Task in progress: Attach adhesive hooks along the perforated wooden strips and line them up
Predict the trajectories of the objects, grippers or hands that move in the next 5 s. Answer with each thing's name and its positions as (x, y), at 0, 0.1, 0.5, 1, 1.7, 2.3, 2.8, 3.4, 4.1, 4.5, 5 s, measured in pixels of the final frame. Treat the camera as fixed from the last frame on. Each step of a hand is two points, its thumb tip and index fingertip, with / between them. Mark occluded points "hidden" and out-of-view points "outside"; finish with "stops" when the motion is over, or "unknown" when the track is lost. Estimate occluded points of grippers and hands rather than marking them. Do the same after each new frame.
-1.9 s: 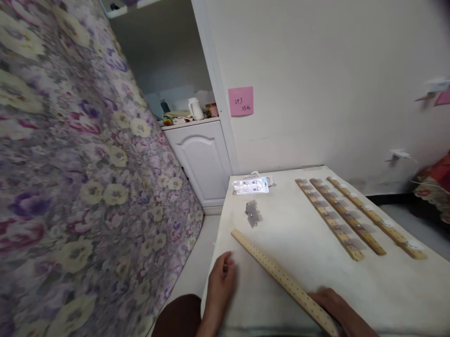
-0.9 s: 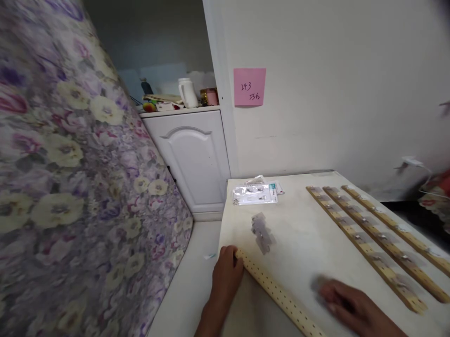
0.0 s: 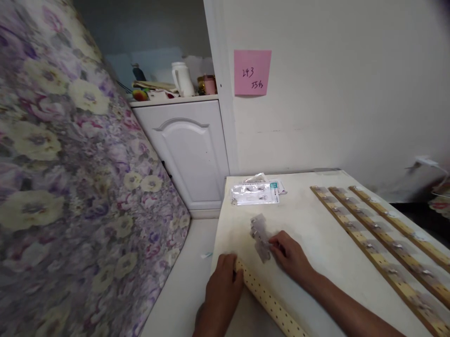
perforated wooden strip: (276, 310) (277, 311) (278, 314) (285, 323) (285, 323) (285, 323) (286, 324) (276, 313) (277, 314) stops
clear adhesive hook: (264, 251) (266, 249) (266, 248) (270, 248) (261, 269) (262, 269) (247, 272) (244, 273) stops
left hand: (238, 271)/(239, 260) (239, 270)/(240, 259) (240, 271)/(241, 263) (247, 264)/(248, 255) (254, 269)/(258, 265) (256, 268)/(259, 266) (238, 265)/(240, 258) (237, 284)/(237, 267) (233, 276)/(237, 266) stops
right hand: (276, 248)/(271, 245) (275, 251)/(269, 240) (276, 241)/(273, 241) (277, 249)/(278, 250) (265, 270)/(270, 270) (269, 263)/(268, 262) (253, 265)/(252, 260) (252, 262)/(248, 252) (253, 265)/(246, 256) (252, 265)/(247, 259) (252, 264)/(247, 260)

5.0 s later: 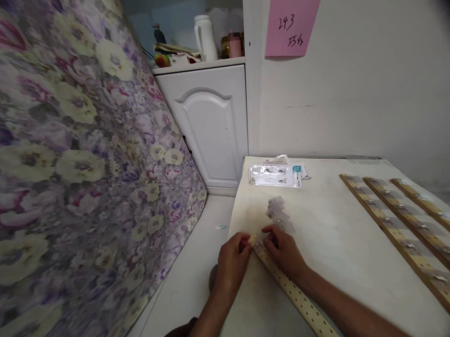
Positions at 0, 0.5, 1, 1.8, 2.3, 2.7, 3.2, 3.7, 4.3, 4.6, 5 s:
left hand: (248, 247)/(252, 240) (249, 246)/(252, 240) (250, 246)/(253, 240) (251, 244)/(254, 240) (252, 242)/(253, 242) (252, 242)/(254, 243) (250, 242)/(254, 242) (251, 243)/(253, 241) (251, 241)/(252, 241) (246, 240)/(249, 236) (241, 241)/(245, 237)
right hand: (267, 239)/(263, 234) (268, 239)/(263, 234) (268, 239)/(264, 234) (269, 239)/(264, 233) (263, 241)/(264, 233) (263, 242)/(263, 233) (267, 240)/(265, 232) (268, 240)/(265, 233) (269, 239)/(266, 233) (274, 240)/(270, 231) (318, 324)/(322, 317)

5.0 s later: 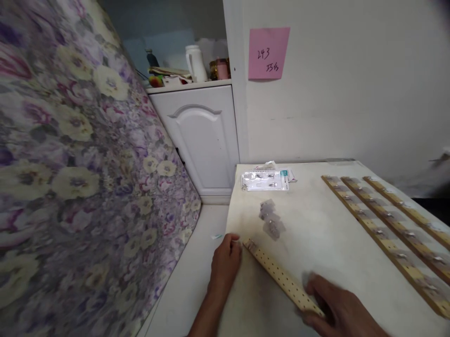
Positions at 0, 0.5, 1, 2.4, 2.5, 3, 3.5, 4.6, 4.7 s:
left hand: (236, 244)/(240, 240) (235, 245)/(239, 241) (236, 247)/(239, 243) (262, 250)/(266, 259) (261, 250)/(266, 259) (267, 259)/(266, 274) (259, 256)/(258, 271) (258, 261)/(258, 263) (257, 260)/(257, 263)
right hand: (308, 312)/(312, 305) (314, 321)/(311, 314) (296, 302)/(302, 298) (275, 259)/(274, 251) (278, 253)/(276, 253) (276, 250)/(276, 250) (272, 256)/(270, 251) (270, 246)/(267, 242) (269, 247)/(268, 242)

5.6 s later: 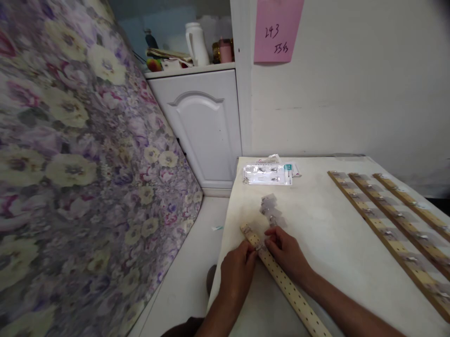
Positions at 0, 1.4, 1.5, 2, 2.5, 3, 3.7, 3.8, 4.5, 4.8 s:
right hand: (268, 240)/(266, 238) (264, 243)/(266, 235) (264, 243)/(266, 236) (285, 230)/(283, 234) (272, 249)/(270, 238) (271, 245)/(268, 236) (266, 246)/(267, 236) stops

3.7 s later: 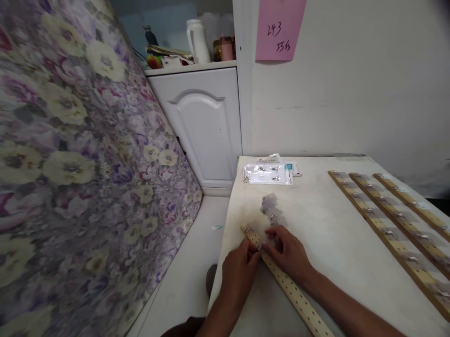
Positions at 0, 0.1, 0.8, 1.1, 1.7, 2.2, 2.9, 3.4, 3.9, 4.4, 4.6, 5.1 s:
perforated wooden strip: (281, 275) (280, 275) (281, 275) (281, 275) (281, 276) (280, 275) (280, 273) (280, 273) (291, 286) stops
clear adhesive hook: (273, 216) (273, 216) (273, 216) (273, 216) (273, 216) (273, 216) (276, 219) (279, 222) (296, 245) (282, 265) stops
left hand: (257, 253)/(256, 256) (258, 252)/(256, 255) (257, 254)/(256, 256) (258, 254)/(256, 257) (258, 254)/(256, 256) (258, 253)/(255, 258) (257, 256)/(254, 266) (268, 272)/(264, 281) (268, 279)/(267, 286) (271, 281)/(273, 282) stops
right hand: (268, 245)/(268, 235) (267, 246)/(268, 235) (268, 245)/(268, 235) (268, 245)/(269, 235) (267, 245)/(268, 235) (266, 245)/(267, 234) (285, 227)/(284, 223) (289, 228)/(289, 224) (304, 243)/(305, 248) (289, 263)/(287, 259) (288, 265)/(286, 258) (285, 259)/(286, 258)

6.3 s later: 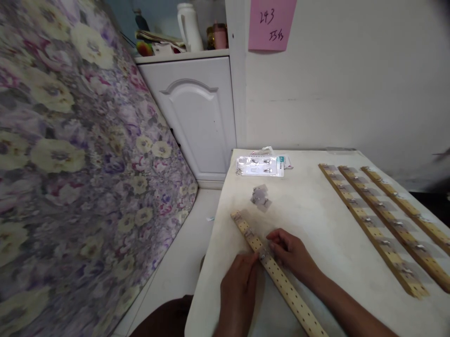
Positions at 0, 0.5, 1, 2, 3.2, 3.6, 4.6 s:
perforated wooden strip: (271, 267) (272, 267) (271, 267) (271, 266) (265, 260) (268, 267) (269, 276)
clear adhesive hook: hidden hidden hidden (263, 202) (262, 201) (277, 214) (275, 287)
left hand: (256, 267)/(262, 255) (254, 267)/(262, 255) (254, 268)/(262, 254) (254, 267)/(261, 254) (253, 262)/(256, 254) (255, 267)/(260, 260) (275, 278)/(282, 285)
right hand: (271, 245)/(269, 242) (271, 246)/(269, 243) (271, 245)/(269, 243) (270, 245)/(268, 243) (270, 202)/(265, 198) (285, 215)/(283, 214) (285, 289)/(267, 277)

